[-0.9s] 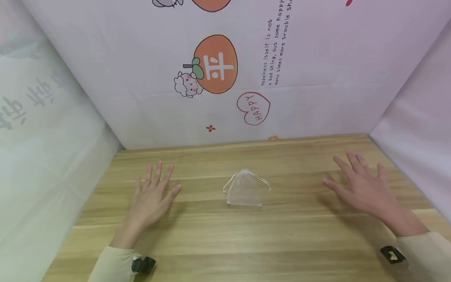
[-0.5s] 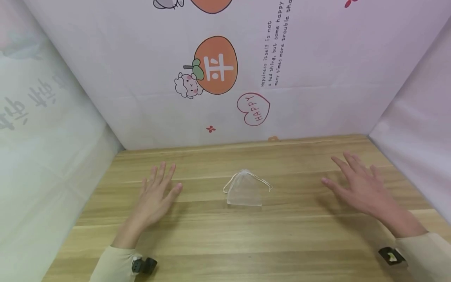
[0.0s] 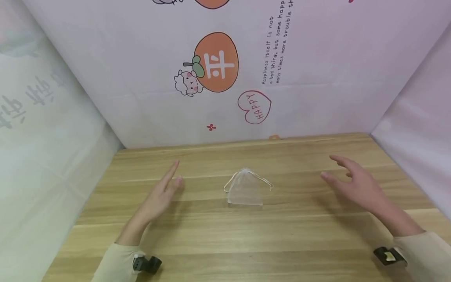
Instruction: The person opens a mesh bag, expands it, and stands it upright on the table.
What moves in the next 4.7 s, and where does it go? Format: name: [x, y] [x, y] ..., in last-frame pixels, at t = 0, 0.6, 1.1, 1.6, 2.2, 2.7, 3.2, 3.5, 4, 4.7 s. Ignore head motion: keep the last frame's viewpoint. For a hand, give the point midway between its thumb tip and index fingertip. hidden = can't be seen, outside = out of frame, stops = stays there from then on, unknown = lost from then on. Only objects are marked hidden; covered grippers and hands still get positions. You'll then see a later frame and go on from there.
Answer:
left hand: [183, 169] [185, 168] [189, 170] [196, 174] [205, 176] [215, 177] [224, 177] [227, 178] [231, 177] [237, 178]
right hand: [332, 164] [329, 165] [323, 168] [318, 170] [309, 171] [300, 174] [289, 177] [283, 179] [275, 179] [270, 180]

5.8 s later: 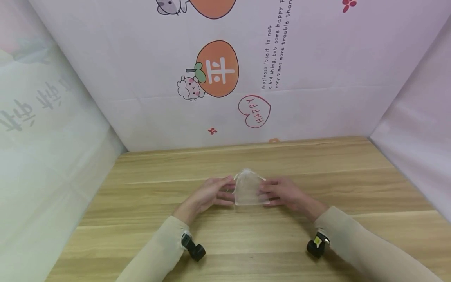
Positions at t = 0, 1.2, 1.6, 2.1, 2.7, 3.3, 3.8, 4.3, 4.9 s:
left hand: [239, 181] [239, 169] [243, 169] stops
right hand: [264, 188] [265, 180] [263, 181] [262, 179] [255, 166] [253, 169] stops

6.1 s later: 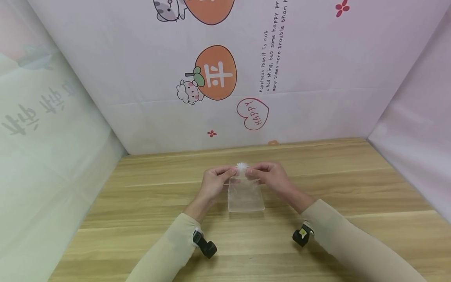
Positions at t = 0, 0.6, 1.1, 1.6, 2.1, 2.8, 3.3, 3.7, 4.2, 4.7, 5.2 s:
right hand: [252, 171] [253, 170] [255, 170] [257, 170] [257, 169] [258, 168] [258, 168] [259, 167] [258, 165] [255, 167] [255, 168]

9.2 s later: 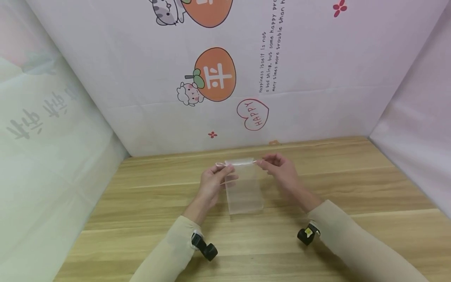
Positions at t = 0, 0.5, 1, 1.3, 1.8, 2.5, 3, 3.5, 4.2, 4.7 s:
translucent white mesh drawstring bag: [243, 186] [244, 189] [238, 193] [241, 192] [246, 195] [251, 198] [250, 198] [249, 197] [246, 198] [245, 201]
left hand: [236, 167] [238, 169] [238, 169] [238, 168] [242, 168] [242, 177] [240, 177] [239, 177] [238, 179] [237, 181]
right hand: [263, 160] [254, 164] [253, 171] [255, 170] [257, 172] [257, 172] [258, 173] [260, 173] [256, 177] [258, 180]

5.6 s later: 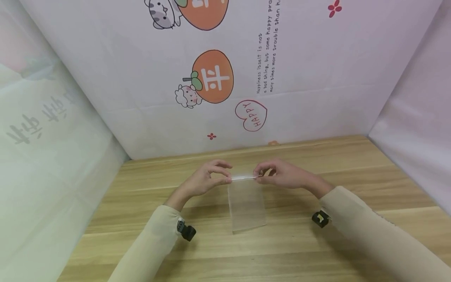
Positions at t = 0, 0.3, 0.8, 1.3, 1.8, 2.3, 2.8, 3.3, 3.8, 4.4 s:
translucent white mesh drawstring bag: [246, 202] [243, 202] [245, 202] [245, 198] [247, 201] [250, 199] [242, 194] [246, 188] stops
left hand: [236, 182] [235, 183] [237, 185] [237, 178] [237, 182] [242, 179] [237, 168] [235, 165] stops
right hand: [260, 181] [259, 180] [261, 182] [259, 179] [260, 181] [261, 179] [260, 172] [257, 165] [259, 163] [261, 163]

